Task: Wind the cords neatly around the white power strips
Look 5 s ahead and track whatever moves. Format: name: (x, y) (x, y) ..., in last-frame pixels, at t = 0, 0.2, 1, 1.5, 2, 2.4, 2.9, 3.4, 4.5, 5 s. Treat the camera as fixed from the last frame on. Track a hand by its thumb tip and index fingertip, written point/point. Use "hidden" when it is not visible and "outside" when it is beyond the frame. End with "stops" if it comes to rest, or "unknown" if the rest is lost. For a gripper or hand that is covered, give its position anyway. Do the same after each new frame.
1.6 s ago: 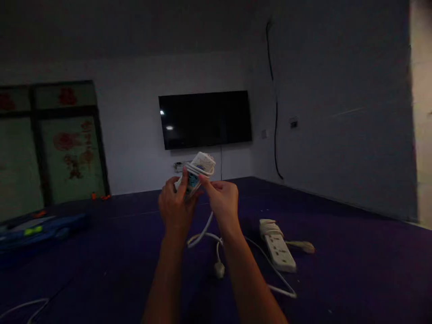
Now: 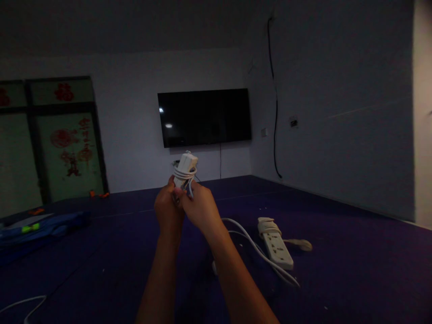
white power strip with blue sockets and cord: (184, 177) (194, 177) (198, 181) (191, 186) (188, 187) (179, 185) (176, 183) (183, 180) (189, 189) (189, 188)
left hand: (185, 191)/(179, 177) (188, 191)/(187, 178) (183, 178)/(190, 174) (184, 179)/(193, 187) (183, 179)/(185, 194) (176, 179)/(177, 194) (176, 183)/(168, 187) (187, 190)/(170, 175) (179, 179)/(194, 185) (182, 179)/(189, 184)
right hand: (176, 191)/(180, 190) (180, 182)/(189, 193) (196, 179)/(199, 187) (192, 183)/(191, 189) (189, 186)/(191, 189) (194, 188)/(194, 189) (186, 189)/(193, 187) (189, 189)/(196, 182) (189, 187)/(207, 182) (191, 187)/(193, 183)

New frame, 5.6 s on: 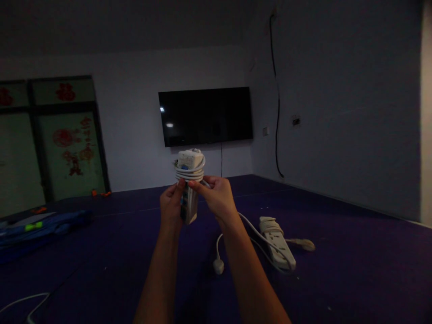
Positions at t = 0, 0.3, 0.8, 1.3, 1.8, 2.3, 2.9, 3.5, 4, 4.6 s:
white power strip with blue sockets and cord: (190, 184) (190, 182) (189, 183) (179, 183) (184, 184) (186, 186) (194, 178) (189, 181) (185, 185) (181, 181)
left hand: (185, 179)/(189, 183) (183, 178)/(183, 172) (182, 178)/(188, 177) (174, 177)/(178, 184) (186, 179)/(182, 186) (188, 178)/(180, 185) (185, 183)/(184, 176) (182, 183)/(196, 183) (166, 174)/(194, 184) (171, 180)/(187, 189)
right hand: (185, 182)/(188, 179) (187, 183)/(190, 177) (186, 185)/(189, 181) (190, 184)/(187, 192) (191, 180)/(194, 193) (189, 189)/(190, 192) (198, 179)/(195, 174) (193, 180)/(191, 178) (187, 184)/(186, 180) (190, 185)/(190, 191)

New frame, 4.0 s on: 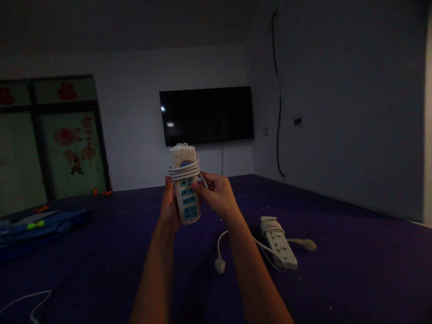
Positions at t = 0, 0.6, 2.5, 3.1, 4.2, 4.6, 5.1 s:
white power strip with blue sockets and cord: (186, 184) (182, 181) (183, 176) (187, 173) (186, 184) (186, 182) (183, 181)
left hand: (167, 174)/(195, 183) (172, 179)/(188, 189) (175, 180)/(180, 182) (184, 179)/(177, 175) (177, 176)/(173, 178) stops
right hand: (188, 184)/(187, 179) (191, 184)/(191, 191) (182, 184)/(187, 201) (191, 175)/(192, 196) (192, 175)/(193, 194) (194, 174)/(196, 195) (191, 174)/(194, 192)

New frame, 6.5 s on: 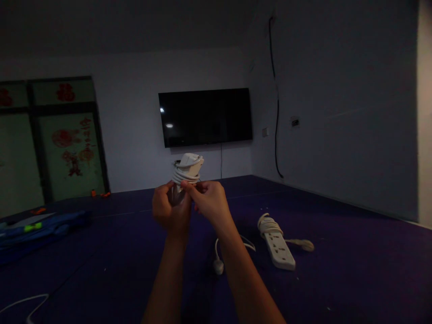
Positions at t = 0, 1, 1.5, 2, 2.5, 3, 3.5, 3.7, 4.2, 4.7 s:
white power strip with blue sockets and cord: (185, 177) (192, 185) (189, 185) (174, 184) (181, 182) (182, 184) (188, 182) stops
left hand: (188, 187)/(174, 185) (189, 179)/(197, 188) (187, 178)/(193, 190) (169, 177)/(177, 191) (185, 181)/(184, 187) (187, 181)/(182, 184) (182, 179)/(183, 183) (180, 179)/(181, 182) (180, 178)/(187, 185) (190, 180)/(193, 181)
right hand: (180, 183)/(187, 196) (193, 175)/(195, 190) (190, 177)/(192, 194) (195, 183)/(189, 195) (192, 189)/(194, 204) (187, 197)/(189, 202) (187, 191)/(190, 194) (186, 189)/(187, 189) (189, 192)/(192, 193) (189, 190)/(191, 191)

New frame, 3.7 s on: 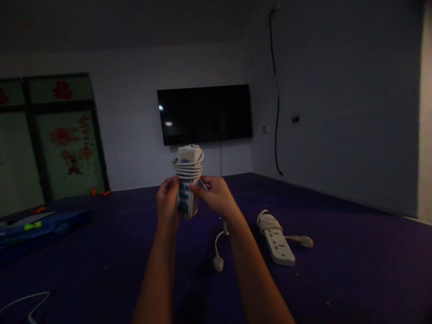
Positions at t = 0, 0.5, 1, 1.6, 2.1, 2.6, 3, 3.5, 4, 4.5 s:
white power strip with blue sockets and cord: (189, 181) (189, 183) (191, 181) (179, 182) (178, 182) (173, 181) (183, 176) (189, 175) (201, 174) (188, 184)
left hand: (180, 176)/(181, 180) (180, 176)/(187, 182) (190, 178)/(193, 179) (181, 178)/(180, 180) (181, 179)/(178, 181) (180, 183)/(164, 177) (187, 185)/(166, 172) (187, 186)/(176, 168) (202, 188)/(196, 169) (179, 176)/(193, 183)
right hand: (187, 186)/(187, 186) (189, 189)/(193, 191) (190, 187)/(191, 188) (198, 185)/(198, 195) (195, 187)/(192, 196) (188, 194)/(185, 203) (191, 187)/(189, 203) (180, 184)/(189, 194) (198, 174)/(200, 187) (187, 179)/(190, 187)

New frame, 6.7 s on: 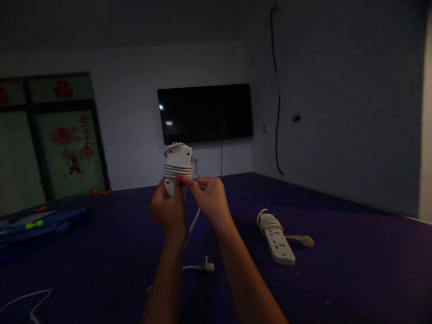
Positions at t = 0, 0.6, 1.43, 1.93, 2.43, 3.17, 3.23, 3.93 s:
white power strip with blue sockets and cord: (178, 176) (189, 177) (187, 178) (182, 184) (163, 176) (173, 175) (173, 175) (191, 173)
left hand: (179, 177)/(174, 180) (181, 174)/(184, 177) (174, 172)/(191, 175) (166, 180)/(191, 183) (149, 175)/(177, 179) (175, 174)/(177, 172) (177, 175)/(176, 171) (186, 175)/(183, 164)
right hand: (183, 177)/(192, 197) (196, 172)/(200, 189) (194, 174)/(194, 182) (190, 180)/(189, 186) (190, 176)/(189, 180) (175, 184)/(172, 180) (174, 184)/(172, 180) (187, 173)/(190, 184)

